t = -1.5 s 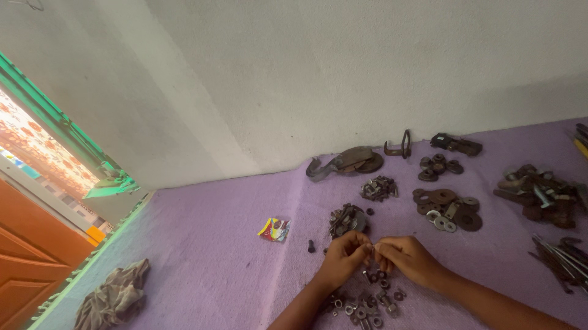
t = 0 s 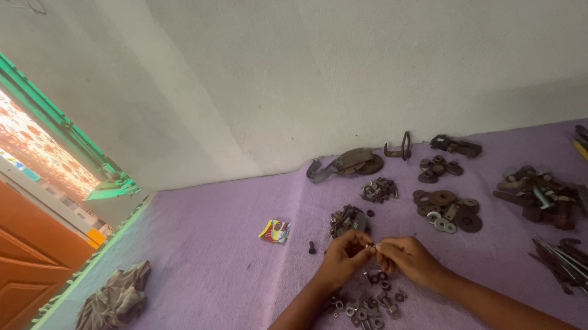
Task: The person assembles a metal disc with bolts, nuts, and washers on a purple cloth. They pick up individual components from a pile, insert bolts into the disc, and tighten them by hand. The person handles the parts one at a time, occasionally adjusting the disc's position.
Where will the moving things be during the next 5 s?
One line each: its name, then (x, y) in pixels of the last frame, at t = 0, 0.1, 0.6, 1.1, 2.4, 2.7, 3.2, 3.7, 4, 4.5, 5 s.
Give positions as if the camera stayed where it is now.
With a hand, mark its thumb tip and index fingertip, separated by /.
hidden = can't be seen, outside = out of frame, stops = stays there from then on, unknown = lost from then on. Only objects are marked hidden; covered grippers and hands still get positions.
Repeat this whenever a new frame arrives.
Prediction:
right hand: (381, 247)/(381, 263) (382, 247)/(381, 263) (381, 248)/(378, 263) (382, 247)/(381, 264) (382, 244)/(382, 263) (382, 245)/(378, 261) (378, 245)/(374, 253) (379, 247)/(373, 245) (377, 244)/(373, 250) (379, 243)/(373, 241) (379, 244)/(375, 242)

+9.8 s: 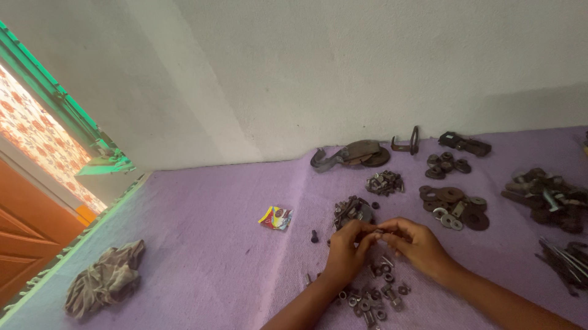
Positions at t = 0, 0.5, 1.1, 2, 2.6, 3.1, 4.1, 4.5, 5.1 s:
small bolt with nut: (380, 232) (381, 231) (380, 233) (380, 233) (380, 234) (378, 235) (449, 191) (448, 194) (414, 194)
left hand: (376, 235)/(373, 231) (368, 228)/(364, 232) (367, 228)/(360, 236) (370, 232)/(366, 232) (371, 236)/(370, 231) (371, 240)/(372, 236) (362, 231)/(358, 221) (339, 218)/(336, 216) (331, 224)/(329, 223)
right hand: (386, 238)/(379, 231) (384, 238)/(381, 232) (385, 240)/(380, 229) (384, 241)/(380, 231) (381, 242)/(378, 234) (383, 241)/(380, 244) (452, 195)/(450, 185) (450, 195)/(452, 190) (424, 197)/(418, 193)

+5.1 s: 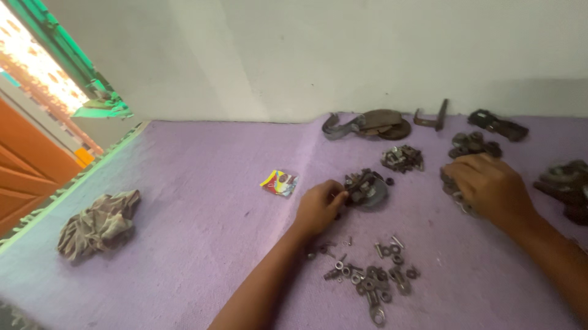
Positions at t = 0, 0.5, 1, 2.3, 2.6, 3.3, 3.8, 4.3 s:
small bolt with nut: (444, 171) (397, 156) hidden hidden hidden hidden hidden hidden
thick bolt with nut: (400, 280) (400, 280) (400, 280) (374, 193) (448, 162) (416, 171) (430, 167) (430, 167)
left hand: (345, 194)/(342, 193) (342, 195)/(340, 191) (362, 206)/(354, 207) (381, 218)/(370, 184) (373, 211)/(366, 181) (357, 205)/(353, 200) (356, 291)/(364, 278) (332, 223)/(330, 220)
right hand: (455, 175)/(450, 170) (413, 165)/(401, 155) (364, 251)/(362, 240) (380, 200)/(376, 182) (439, 173)/(448, 158) (418, 182)/(415, 167) (385, 272)/(374, 254) (388, 196)/(377, 188)

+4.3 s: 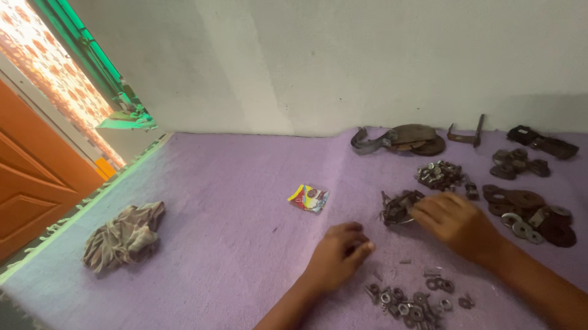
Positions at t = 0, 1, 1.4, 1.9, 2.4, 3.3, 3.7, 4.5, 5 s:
metal disc with clinging hardware: (404, 210) (395, 251) (393, 250) (391, 245) (391, 247) (394, 249) (395, 248) (393, 247) (386, 243)
left hand: (370, 243)/(365, 239) (381, 250)/(369, 245) (376, 249)/(367, 249) (374, 247)/(363, 245) (375, 250)/(364, 243) (377, 253)/(368, 242) (377, 252)/(367, 242) (376, 250)/(365, 242) (369, 243)/(363, 243)
right hand: (424, 216)/(413, 207) (400, 244)/(396, 230) (421, 245)/(416, 236) (406, 273)/(397, 242) (432, 234)/(430, 233) (420, 263)/(412, 250) (427, 256)/(425, 246) (414, 256)/(414, 249) (416, 253)/(410, 247)

